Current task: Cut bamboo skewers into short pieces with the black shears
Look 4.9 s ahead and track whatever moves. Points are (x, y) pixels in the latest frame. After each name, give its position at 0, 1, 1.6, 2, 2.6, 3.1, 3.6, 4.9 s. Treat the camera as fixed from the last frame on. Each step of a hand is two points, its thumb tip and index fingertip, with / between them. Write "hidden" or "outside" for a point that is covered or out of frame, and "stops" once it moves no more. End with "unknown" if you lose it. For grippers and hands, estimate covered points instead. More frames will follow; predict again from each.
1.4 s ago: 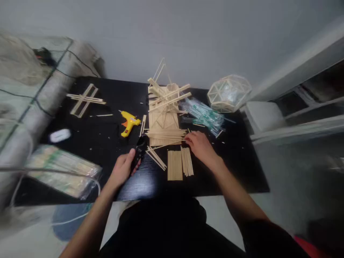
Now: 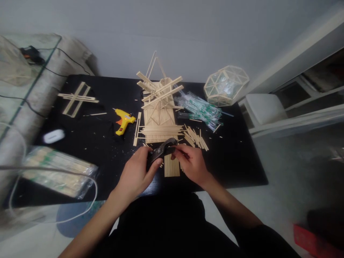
left hand: (159, 159)/(153, 154) (161, 159)/(156, 160) (159, 157)/(154, 160) (158, 159)/(155, 159) (158, 158)/(157, 159) (159, 159)/(156, 160) stops
right hand: (173, 149)/(168, 152) (170, 150)/(169, 157) (168, 148)/(166, 155) (169, 151)/(168, 158) (169, 151)/(170, 161) (168, 151)/(170, 162) (169, 150)/(173, 163) (170, 152)/(167, 159)

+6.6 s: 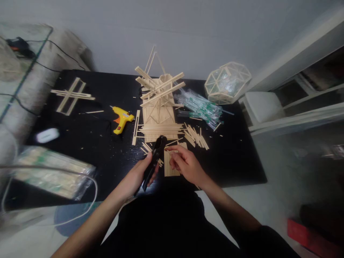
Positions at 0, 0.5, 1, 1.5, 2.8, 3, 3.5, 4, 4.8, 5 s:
black shears: (155, 159) (145, 151) (107, 142) (100, 144) (110, 142) (112, 141) (165, 133) (157, 137) (138, 142) (139, 149)
bamboo skewer: (180, 165) (168, 160) (155, 147) (141, 152) (149, 155) (151, 156) (158, 150) (160, 147) (154, 144) (155, 144)
short bamboo stick: hidden hidden hidden hidden (188, 158) (190, 157) (166, 149) (165, 148) (160, 144) (159, 145)
left hand: (150, 151)/(158, 172) (152, 161)/(148, 169) (131, 149)/(128, 149) (123, 147)/(122, 150) (131, 148)/(129, 151) (133, 149)/(131, 152) (155, 144)/(156, 133) (159, 145)/(157, 140) (145, 150)/(145, 145) (140, 156)/(137, 151)
right hand: (170, 152)/(165, 152) (185, 141)/(186, 145) (179, 146)/(182, 148) (185, 144)/(185, 146) (186, 154)/(187, 154) (189, 151)/(186, 150) (159, 148)/(158, 147) (157, 149)/(154, 148) stops

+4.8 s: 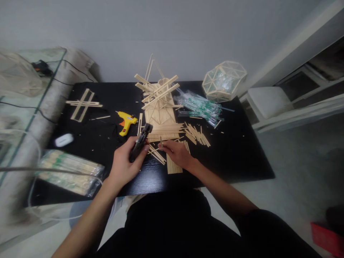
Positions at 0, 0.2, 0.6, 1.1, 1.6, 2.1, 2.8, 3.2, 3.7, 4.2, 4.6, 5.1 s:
black shears: (140, 141) (142, 148) (150, 147) (154, 148) (154, 148) (153, 148) (139, 147) (144, 151) (150, 152) (153, 153) (156, 154) (156, 156)
bamboo skewer: (156, 143) (157, 143) (159, 143) hidden hidden hidden (145, 142) (151, 146) (155, 148) (158, 149) (164, 155) (169, 158)
short bamboo stick: (162, 143) (161, 143) (160, 140) hidden hidden hidden (155, 144) stops
left hand: (147, 148)/(147, 144) (143, 154)/(141, 150) (144, 155)/(140, 147) (147, 155)/(143, 149) (144, 156)/(142, 151) (133, 157)/(137, 158) (140, 152)/(137, 150) (145, 156)/(140, 165) (152, 155)/(146, 165) (155, 157)/(152, 162) (155, 159)/(152, 163) (157, 158)/(149, 167)
right hand: (160, 149)/(157, 148) (160, 149)/(157, 148) (162, 148)/(157, 147) (162, 148)/(156, 145) (162, 149)/(155, 147) (161, 149)/(154, 149) (161, 150)/(161, 144) (161, 148)/(161, 146) (158, 151)/(156, 155) (161, 151)/(164, 161) (164, 153)/(167, 163) (164, 155)/(164, 155)

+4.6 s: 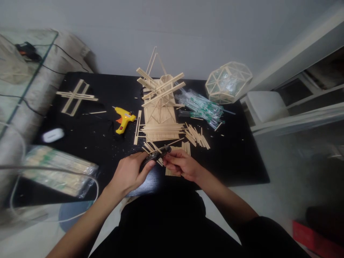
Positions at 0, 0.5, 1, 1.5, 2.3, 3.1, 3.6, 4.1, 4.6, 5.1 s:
black shears: (155, 155) (154, 156) (156, 163) (150, 153) (134, 142) (119, 148) stops
bamboo skewer: (163, 157) (169, 160) (173, 166) (172, 157) (170, 184) (195, 157) (192, 158) (190, 158) (190, 158) hidden
short bamboo offcut: hidden hidden hidden hidden (149, 163) (136, 165) stops
left hand: (153, 161)/(150, 163) (155, 159)/(147, 167) (161, 164)/(148, 172) (151, 156)/(141, 167) (146, 153)/(144, 155) (133, 155)/(132, 158) stops
right hand: (164, 155)/(166, 165) (164, 157)/(164, 156) (162, 155)/(164, 156) (167, 148)/(169, 150) (161, 173)/(162, 171) (191, 143)/(192, 142) (190, 145)/(190, 142) (191, 151)/(189, 148) (188, 151)/(187, 148) (180, 148)/(179, 148)

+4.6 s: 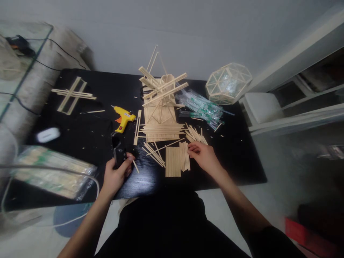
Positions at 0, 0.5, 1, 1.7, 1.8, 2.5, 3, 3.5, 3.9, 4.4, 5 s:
black shears: (118, 149) (118, 150) (116, 150) (117, 149) (117, 149) (145, 154) (137, 147) (142, 147) (144, 146) (139, 146) (143, 146)
short bamboo stick: (157, 150) (157, 150) (159, 148) (186, 155) (187, 155) hidden hidden hidden hidden hidden hidden
short bamboo offcut: (136, 166) (136, 166) (134, 166) (135, 165) (135, 166) (161, 161) (201, 133) (208, 130) (207, 131) hidden hidden
left hand: (133, 156)/(132, 159) (133, 156)/(131, 158) (132, 156)/(131, 158) (133, 156)/(131, 158) (133, 156)/(131, 158) (159, 161)/(158, 160) (142, 157)/(138, 154) (144, 158)/(141, 156) (145, 157)/(143, 157) stops
right hand: (188, 151)/(187, 148) (180, 148)/(180, 148) (164, 152)/(162, 151) (185, 154)/(188, 152) (184, 154)/(188, 152) (165, 165)/(165, 163) (200, 133)/(199, 132) (210, 133)/(207, 132) (205, 136)/(207, 133) (205, 133)/(203, 132) (203, 132)/(203, 130)

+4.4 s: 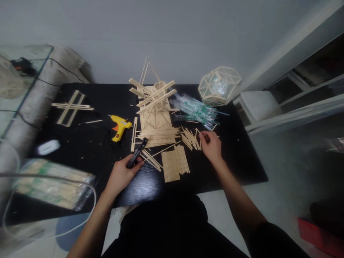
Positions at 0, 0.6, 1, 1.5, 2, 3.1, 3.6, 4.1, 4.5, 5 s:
black shears: (137, 153) (141, 152) (143, 150) (147, 152) (145, 153) (129, 151) (126, 162) (148, 166) (157, 168) (157, 169)
bamboo skewer: (200, 134) (200, 136) (199, 136) (199, 136) (199, 137) (199, 136) (165, 156) (175, 168) stops
left hand: (143, 162)/(140, 163) (144, 161)/(141, 161) (144, 160)/(141, 159) (144, 160)/(141, 158) (143, 160)/(142, 158) (136, 159)/(134, 160) (142, 169)/(140, 167) (149, 175)/(148, 169) (154, 179)/(153, 171) (154, 179)/(152, 177)
right hand: (201, 135)/(200, 134) (199, 135)/(200, 133) (200, 135)/(200, 133) (201, 135)/(199, 133) (202, 135)/(200, 134) (202, 134)/(201, 133) (181, 150)/(175, 141) (173, 172)/(170, 167) (167, 174)/(167, 173) (167, 174)/(167, 174)

